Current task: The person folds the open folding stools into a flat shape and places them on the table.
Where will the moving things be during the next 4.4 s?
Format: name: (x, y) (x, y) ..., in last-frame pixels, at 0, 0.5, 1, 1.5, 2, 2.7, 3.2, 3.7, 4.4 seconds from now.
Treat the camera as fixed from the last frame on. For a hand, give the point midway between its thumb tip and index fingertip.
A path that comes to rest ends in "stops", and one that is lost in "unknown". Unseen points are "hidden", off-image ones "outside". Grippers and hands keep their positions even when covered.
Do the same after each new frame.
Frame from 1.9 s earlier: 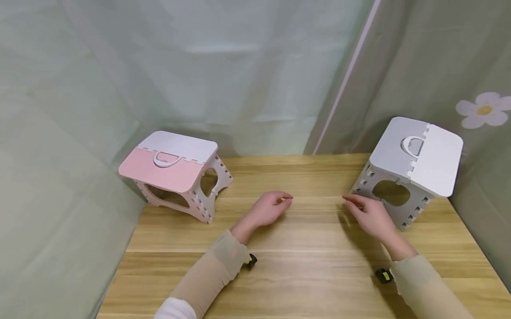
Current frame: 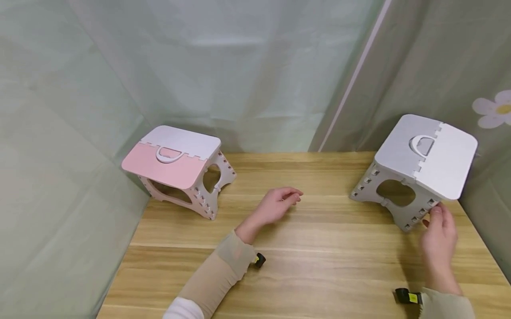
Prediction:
grey and white folding stool: (417, 167) (401, 165) (384, 165) (369, 168) (365, 170) (365, 169) (365, 170) (364, 170) (360, 170)
left hand: (292, 195) (301, 199) (318, 186) (314, 173) (311, 171) (310, 170) (312, 170) (312, 170) (308, 169)
right hand: (433, 204) (392, 200) (354, 199) (329, 200) (322, 201) (342, 199) (415, 193) (415, 178) (405, 179)

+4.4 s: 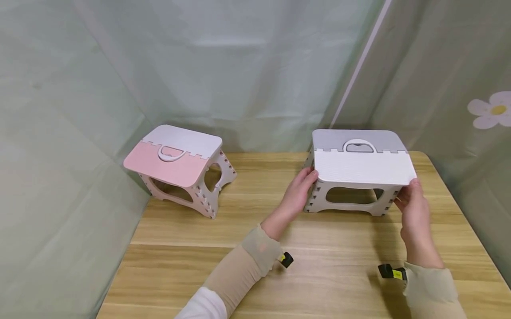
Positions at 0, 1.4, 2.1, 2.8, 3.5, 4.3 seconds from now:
grey and white folding stool: (359, 169) (329, 171) (315, 173) stops
left hand: (308, 168) (277, 173) (264, 175) (261, 175) (256, 178) (261, 193)
right hand: (403, 178) (367, 182) (353, 184) (349, 184) (344, 191) (336, 201)

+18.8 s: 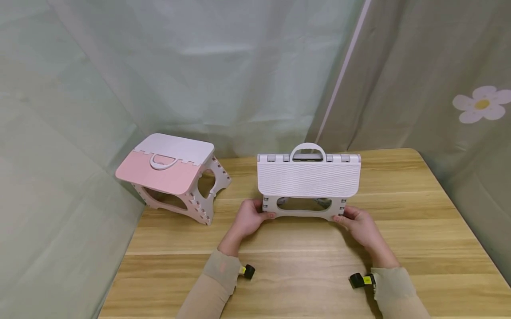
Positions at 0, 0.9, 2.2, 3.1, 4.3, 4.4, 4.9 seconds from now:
grey and white folding stool: (307, 183) (308, 185) (308, 184) (308, 184) (311, 181) (314, 179) (342, 176)
left hand: (266, 212) (266, 211) (260, 199) (261, 199) (264, 202) (268, 202) (303, 206)
right hand: (325, 213) (325, 215) (327, 208) (326, 207) (331, 206) (336, 206) (376, 213)

